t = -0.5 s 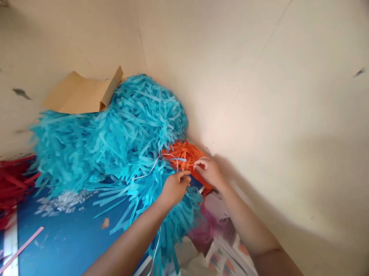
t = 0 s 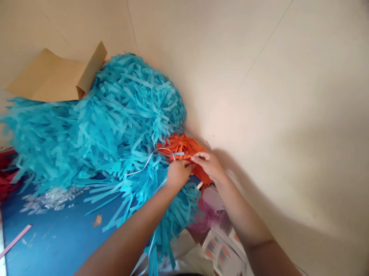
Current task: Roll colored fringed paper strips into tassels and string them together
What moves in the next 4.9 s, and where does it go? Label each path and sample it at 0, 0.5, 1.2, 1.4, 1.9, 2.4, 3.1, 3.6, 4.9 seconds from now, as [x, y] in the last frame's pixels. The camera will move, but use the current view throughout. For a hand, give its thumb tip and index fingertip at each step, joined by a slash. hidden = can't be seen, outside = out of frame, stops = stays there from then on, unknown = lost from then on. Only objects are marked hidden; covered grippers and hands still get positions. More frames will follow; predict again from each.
orange fringed paper strip: [194, 159] [196, 162] [198, 162] [199, 161] [199, 161] [200, 162] [207, 168] [242, 132] outside
left hand: [193, 166]/[194, 167] [194, 165]/[195, 171] [195, 165]/[195, 169] [197, 163]/[196, 169] [197, 171]/[199, 171] [196, 170]/[197, 172] [198, 173]/[201, 172] [210, 184]/[202, 169] outside
right hand: [191, 157]/[191, 161] [197, 171]/[197, 166] [200, 174]/[200, 175] [202, 172]/[202, 175] [203, 172]/[202, 175] [205, 171]/[204, 174] [212, 161]/[211, 163] [269, 106]/[268, 98] unknown

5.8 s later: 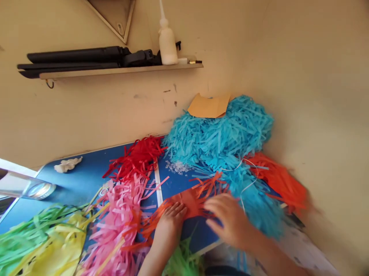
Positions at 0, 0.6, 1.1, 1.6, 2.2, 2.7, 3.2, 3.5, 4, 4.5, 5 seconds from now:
orange fringed paper strip: [186, 204] [180, 202] [182, 204] [182, 204] [183, 203] [182, 199] stops
left hand: [181, 218]/[189, 209] [158, 210]/[162, 206] [173, 207]/[175, 205] [172, 199]/[169, 207] [175, 207]/[178, 206] [173, 212]/[178, 206] [174, 206]/[177, 206] [169, 211]/[175, 209] [171, 203]/[170, 211] [170, 203]/[172, 202] [175, 206]/[178, 204]
right hand: [214, 212]/[209, 205] [193, 196]/[192, 198] [193, 198]/[194, 202] [191, 196]/[194, 198] [193, 201]/[192, 198] [190, 205]/[193, 203] [185, 203]/[184, 198] [192, 196]/[191, 198] [189, 193]/[194, 195] [190, 193]/[191, 191] [185, 198]/[186, 196]

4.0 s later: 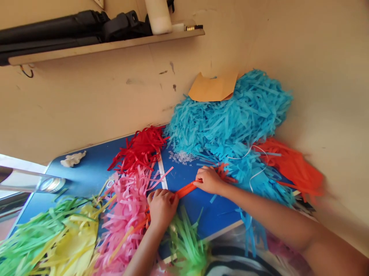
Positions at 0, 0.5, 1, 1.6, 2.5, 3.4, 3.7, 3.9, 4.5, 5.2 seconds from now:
left hand: [176, 193]/[175, 201] [175, 193]/[176, 192] [180, 196]/[183, 194] [176, 192]/[178, 193] [174, 190]/[172, 195] [179, 189]/[181, 192] [176, 194]/[181, 194] [175, 192]/[177, 195] [179, 192]/[186, 189] [174, 196]/[181, 193]
right hand: [194, 183]/[199, 185] [194, 183]/[196, 181] [190, 188]/[191, 186] [186, 186]/[187, 184] [193, 178]/[196, 180] [184, 186]/[185, 186] [194, 183]/[195, 185] [196, 182]/[199, 183] [194, 181]/[194, 182] [179, 192]/[183, 198]

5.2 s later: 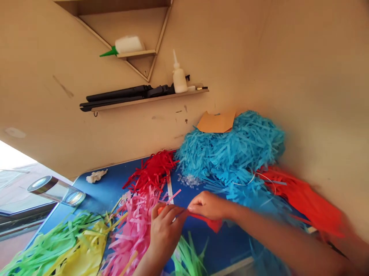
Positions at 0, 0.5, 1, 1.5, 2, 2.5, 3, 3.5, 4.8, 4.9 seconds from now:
orange fringed paper strip: [193, 215] [204, 240] [200, 249] [187, 255] [194, 260] [198, 254] [198, 244] [203, 241] [213, 244] [214, 245]
left hand: [184, 211]/[190, 211] [188, 219]/[194, 218] [192, 233]/[197, 225] [174, 222]/[174, 224] [191, 223]/[193, 227] [199, 229]/[200, 229] [202, 233]/[205, 239] [204, 233]/[209, 235] [212, 235]/[218, 236] [212, 235]/[218, 235]
right hand: [188, 209]/[191, 216] [193, 222]/[196, 225] [191, 224]/[195, 223] [198, 188]/[196, 188] [195, 220]/[192, 213] [204, 224]/[202, 225] [207, 229]/[207, 232] [208, 231]/[210, 232] [217, 230]/[222, 234] [217, 230]/[223, 234]

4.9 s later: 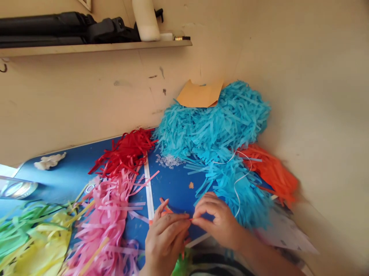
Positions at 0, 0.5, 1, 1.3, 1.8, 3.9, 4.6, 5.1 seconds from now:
orange fringed paper strip: [186, 234] [191, 229] [187, 233] [180, 233] [177, 244] [178, 223] stops
white string: [237, 181] [237, 181] [236, 192] [235, 188] [217, 191] [193, 208] stops
left hand: [185, 224]/[191, 224] [190, 221]/[196, 221] [193, 220]/[192, 221] [182, 217]/[181, 213] [174, 216]/[172, 216] [230, 234]/[237, 230] [236, 176]/[238, 181] [237, 176]/[238, 178]
right hand: [191, 219]/[196, 222] [195, 215]/[201, 219] [221, 164]/[220, 165] [227, 158]/[227, 160] [190, 225]/[193, 231] [247, 177]/[246, 172] [243, 189]/[238, 185] [247, 186]/[243, 182]

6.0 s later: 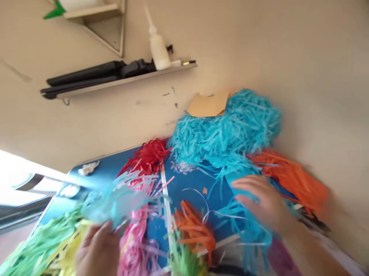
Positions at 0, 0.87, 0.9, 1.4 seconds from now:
blue fringed paper strip: [115, 204] [147, 221] [145, 222] [155, 221]
left hand: [123, 222]/[115, 233] [137, 220]/[136, 223] [136, 223]/[135, 226] [140, 215]/[137, 221]
right hand: [234, 198]/[230, 190] [179, 188]/[173, 174] [174, 191]/[167, 174] [180, 202]/[185, 201]

